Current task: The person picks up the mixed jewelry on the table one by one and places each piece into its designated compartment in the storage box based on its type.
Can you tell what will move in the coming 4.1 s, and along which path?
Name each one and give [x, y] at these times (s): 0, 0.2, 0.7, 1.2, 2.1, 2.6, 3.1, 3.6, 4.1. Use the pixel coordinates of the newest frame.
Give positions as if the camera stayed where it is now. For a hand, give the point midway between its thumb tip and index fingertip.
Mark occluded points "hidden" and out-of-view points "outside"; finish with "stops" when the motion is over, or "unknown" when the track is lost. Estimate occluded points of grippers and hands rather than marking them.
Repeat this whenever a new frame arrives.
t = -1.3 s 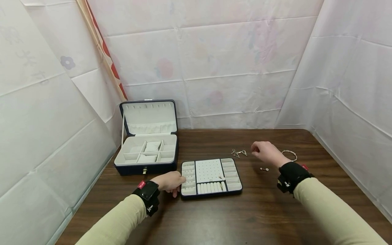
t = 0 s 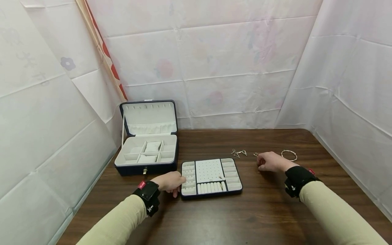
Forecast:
right hand: [254, 168] [254, 169] [256, 168] [256, 168] [257, 168] [255, 168] [249, 164] [242, 161] [237, 159]

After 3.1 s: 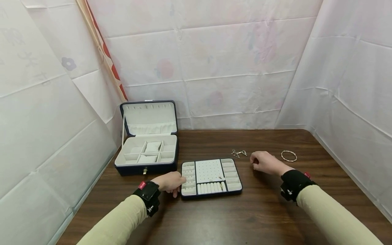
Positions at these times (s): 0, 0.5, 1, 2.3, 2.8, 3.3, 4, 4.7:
small pearl drop earring: hidden [247, 163] [241, 161] [231, 169] [226, 173] [226, 175] [222, 175] [220, 174]
right hand: [249, 165] [242, 161] [237, 159] [225, 167] [221, 173] [220, 174] [217, 174] [216, 174]

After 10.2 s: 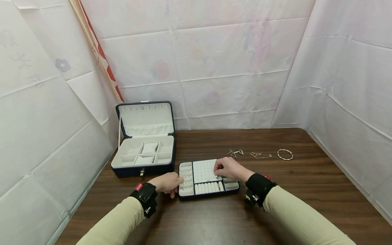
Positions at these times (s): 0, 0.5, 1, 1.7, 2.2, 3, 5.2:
left hand: [173, 188] [173, 188] [172, 189] [163, 169] [140, 143] [111, 146] unknown
right hand: [210, 174] [210, 174] [210, 171] [216, 163] [223, 159] [234, 162] [229, 172]

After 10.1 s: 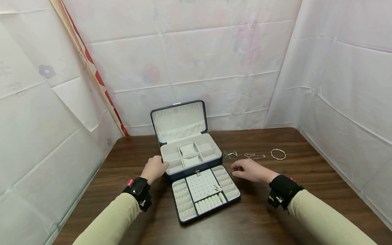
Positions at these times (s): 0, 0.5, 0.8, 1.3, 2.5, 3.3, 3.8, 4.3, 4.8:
silver link chain: [230, 154] [230, 154] [230, 154] [228, 155] [230, 160] [232, 157] [233, 152] [229, 147] [222, 146]
left hand: [158, 166] [160, 169] [160, 169] [160, 168] [160, 168] [160, 168] [159, 165] [156, 154] [172, 148]
right hand: [227, 171] [232, 156] [228, 156] [226, 159] [231, 162] [232, 157] [234, 147] [229, 142] [223, 140]

